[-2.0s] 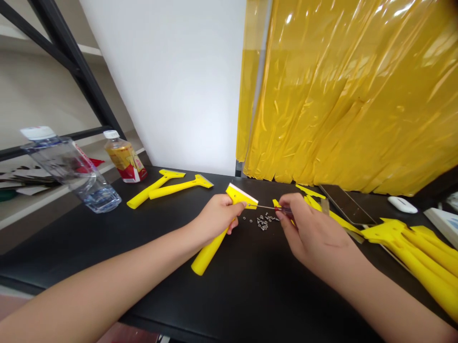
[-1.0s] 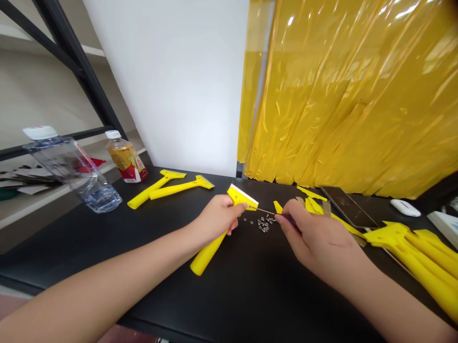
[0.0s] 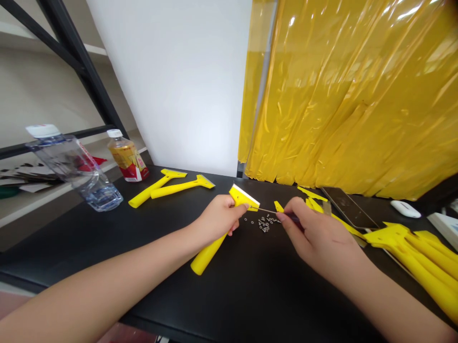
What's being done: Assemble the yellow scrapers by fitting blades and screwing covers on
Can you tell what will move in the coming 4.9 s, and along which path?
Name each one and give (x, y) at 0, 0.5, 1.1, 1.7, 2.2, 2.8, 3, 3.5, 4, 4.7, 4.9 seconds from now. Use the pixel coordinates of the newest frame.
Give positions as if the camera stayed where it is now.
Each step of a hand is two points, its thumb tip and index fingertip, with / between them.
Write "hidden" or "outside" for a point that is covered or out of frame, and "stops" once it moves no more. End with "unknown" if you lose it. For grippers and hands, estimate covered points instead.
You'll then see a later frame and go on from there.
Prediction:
yellow scraper with blade and cover: (223, 230) (223, 229) (223, 229) (230, 219) (245, 223) (252, 236) (252, 236) (230, 215) (232, 208) stops
small screwdriver: (281, 214) (281, 212) (280, 215) hidden hidden hidden hidden (297, 198) (285, 213) stops
left hand: (249, 205)/(235, 215) (248, 205)/(237, 215) (249, 206)/(237, 216) (244, 193)/(244, 198) (263, 205)/(264, 221) (273, 227)/(269, 241) (274, 226)/(268, 237) (246, 188)/(242, 193) (243, 184)/(240, 188) (248, 191)/(243, 192) (248, 191)/(244, 191)
right hand: (281, 218)/(287, 216) (281, 218)/(284, 213) (277, 215)/(284, 220) (260, 229)/(257, 228) (271, 220)/(271, 223) (281, 210)/(275, 224) (280, 212)/(274, 225) (289, 199)/(279, 195) (278, 212)/(276, 215) (275, 216)/(272, 216) (275, 215)/(272, 217)

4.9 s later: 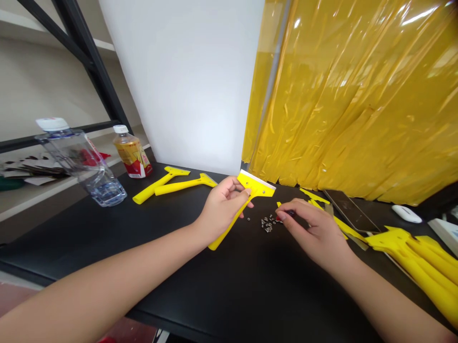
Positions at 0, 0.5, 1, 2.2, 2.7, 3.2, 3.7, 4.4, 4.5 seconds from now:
small screwdriver: (288, 215) (287, 215) (293, 211) (292, 212) (296, 209) (298, 209) stops
right hand: (281, 215)/(277, 217) (283, 215)/(282, 218) (287, 206)/(288, 214) (288, 213)/(285, 214) (292, 207)/(291, 211) (298, 205)/(296, 209) (296, 205)/(295, 211) stops

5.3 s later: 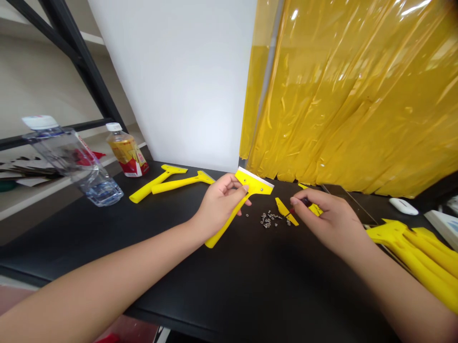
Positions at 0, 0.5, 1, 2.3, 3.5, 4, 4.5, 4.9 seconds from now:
yellow scraper with blade and cover: (237, 207) (237, 207) (237, 209) (238, 223) (234, 219) stops
small screwdriver: (296, 207) (296, 207) (295, 208) (283, 209) (282, 206) (281, 210) (281, 210) (283, 199)
left hand: (251, 188)/(247, 188) (252, 188)/(247, 187) (253, 189)/(247, 190) (261, 204)/(257, 206) (255, 199)/(249, 204) stops
right hand: (292, 201)/(293, 208) (292, 202)/(293, 208) (292, 204)/(292, 210) (291, 219)/(287, 213) (284, 213)/(288, 205) (280, 217)/(282, 211) (276, 218)/(284, 216) (287, 211)/(286, 205)

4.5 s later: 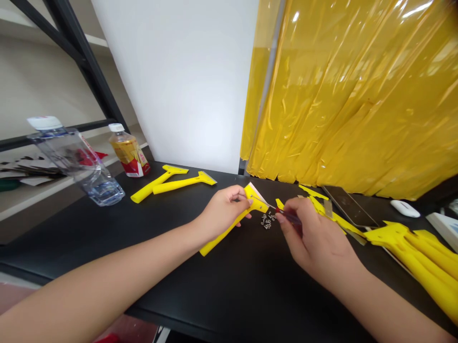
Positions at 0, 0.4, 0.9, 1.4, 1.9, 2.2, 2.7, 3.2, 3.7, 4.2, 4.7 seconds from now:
yellow scraper with blade and cover: (235, 220) (235, 221) (235, 221) (235, 220) (235, 220) (234, 220) (233, 219) (233, 219) (214, 202) (213, 193) (205, 198)
small screwdriver: (281, 212) (283, 200) (282, 207) (282, 207) (282, 208) (282, 210) (281, 212) (281, 211) (330, 186) hidden hidden
left hand: (256, 201)/(250, 205) (256, 202)/(250, 205) (257, 201)/(250, 205) (257, 201)/(250, 205) (256, 200)/(250, 205) (256, 201)/(249, 205) (254, 200)/(248, 204) (255, 200)/(249, 204) (230, 185)/(230, 178) (226, 187)/(222, 175) (244, 192)/(244, 180)
right hand: (277, 219)/(285, 217) (288, 212)/(287, 207) (285, 217)/(282, 212) (287, 217)/(284, 212) (281, 215)/(285, 209) (281, 218)/(286, 215) (280, 216)/(284, 214) (280, 216)/(285, 221) (315, 185)/(314, 194) (358, 195)/(362, 199) unknown

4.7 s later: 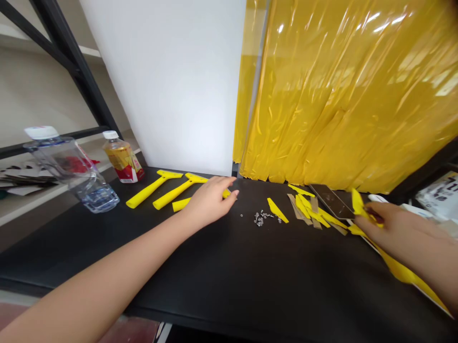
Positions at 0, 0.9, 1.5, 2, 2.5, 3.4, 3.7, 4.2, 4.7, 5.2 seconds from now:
small screwdriver: hidden hidden hidden hidden hidden (276, 205) (274, 209) (273, 211) (273, 211) (278, 231)
yellow scraper handle: hidden (232, 223) (229, 225) (229, 225) (229, 225) (232, 236) (230, 237) (228, 240) (227, 238) (222, 232)
yellow cover plate: (277, 211) (276, 210) (280, 199) (256, 248) stops
silver metal blade: hidden hidden hidden hidden hidden (261, 205) (260, 208) (258, 209) (259, 211) (249, 198)
left hand: (237, 192)/(237, 181) (242, 184)/(244, 198) (246, 189)/(244, 201) (247, 195)/(244, 203) (250, 195)/(246, 204) (260, 207)/(258, 216) (261, 208)/(258, 220) (263, 209)/(255, 223) (263, 211)/(256, 224) (253, 200)/(244, 216)

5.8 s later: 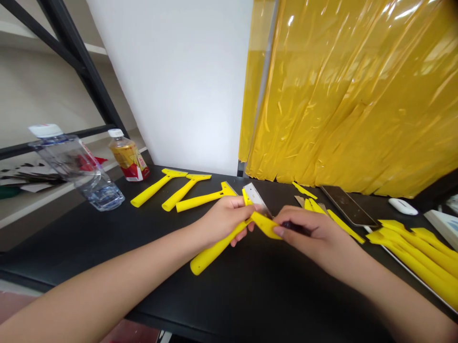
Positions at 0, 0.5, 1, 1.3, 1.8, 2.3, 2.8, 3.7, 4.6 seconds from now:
small screwdriver: (295, 227) (287, 213) (284, 214) (282, 215) (289, 211) (297, 207) (297, 206) hidden hidden
yellow scraper handle: (226, 238) (232, 244) (234, 245) (234, 245) (247, 219) (244, 207) (235, 235) (233, 228) (239, 237)
yellow cover plate: (267, 226) (273, 215) (268, 218) (267, 219) (264, 214) hidden hidden hidden hidden
silver metal blade: (257, 199) (263, 211) (271, 209) (271, 210) (268, 207) (274, 191) (260, 195) (256, 189) (266, 198)
left hand: (263, 207)/(254, 221) (268, 217)/(264, 230) (276, 229)/(265, 235) (272, 231)/(264, 234) (258, 220)/(261, 219) (258, 211)/(248, 175) (267, 207)/(264, 221) (263, 201)/(251, 217) (268, 210)/(261, 221)
right hand: (274, 230)/(273, 236) (270, 219)/(281, 222) (267, 220)/(281, 226) (270, 218)/(278, 227) (275, 216)/(275, 232) (279, 210)/(287, 222) (285, 206)/(284, 217) (274, 228)/(269, 229) (280, 216)/(283, 221)

